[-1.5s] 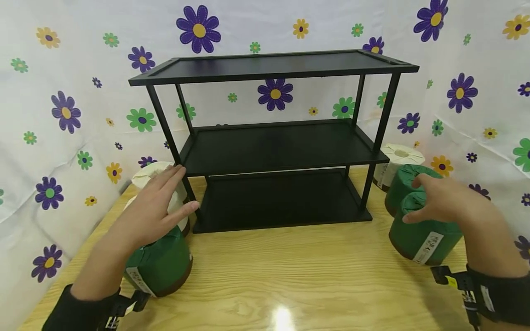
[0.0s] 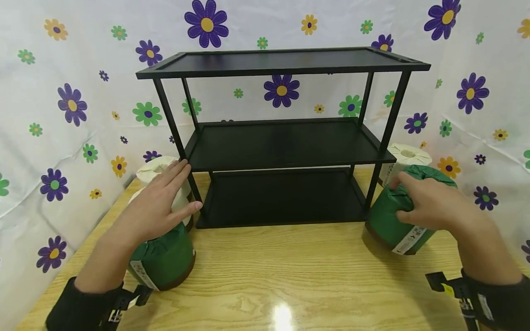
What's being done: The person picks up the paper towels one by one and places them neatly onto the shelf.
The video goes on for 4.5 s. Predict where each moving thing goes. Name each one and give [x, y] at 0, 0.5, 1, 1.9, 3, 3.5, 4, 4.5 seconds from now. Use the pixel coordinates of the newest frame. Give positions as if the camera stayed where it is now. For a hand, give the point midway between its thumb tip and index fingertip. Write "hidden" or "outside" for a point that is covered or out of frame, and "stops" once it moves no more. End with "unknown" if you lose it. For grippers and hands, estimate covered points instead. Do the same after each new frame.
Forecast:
green-wrapped paper roll: [400, 219] [363, 219] [346, 204] [339, 193] [338, 189] stops
right hand: [376, 200] [347, 204] [331, 197] [316, 181] [337, 177] [335, 178] stops

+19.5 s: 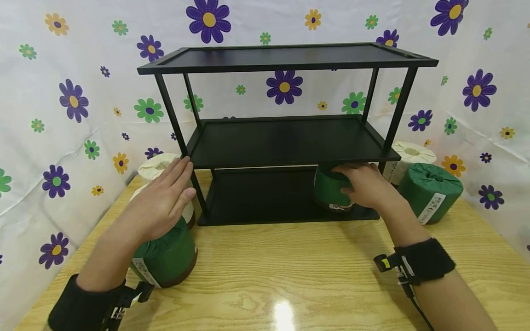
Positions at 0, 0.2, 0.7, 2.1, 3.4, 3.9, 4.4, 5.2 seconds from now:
green-wrapped paper roll: [431, 192] [431, 192] [431, 192] [431, 192] [431, 192] [421, 195] [416, 200] [402, 216]
right hand: [324, 179] [329, 177] [327, 179] [325, 183] [391, 167] [393, 175] [393, 184] [374, 203]

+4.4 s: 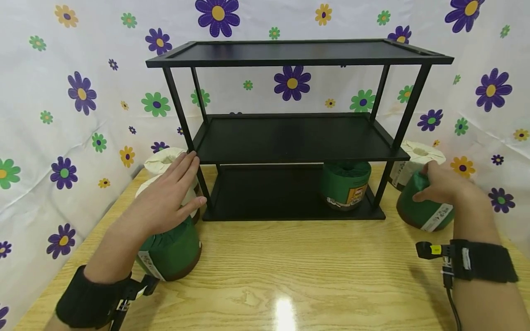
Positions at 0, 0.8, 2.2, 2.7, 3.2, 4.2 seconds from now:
green-wrapped paper roll: [426, 200] [411, 217] [328, 230] [328, 227] [328, 227] [322, 226]
right hand: [401, 184] [381, 203] [301, 215] [311, 199] [313, 195] [311, 193]

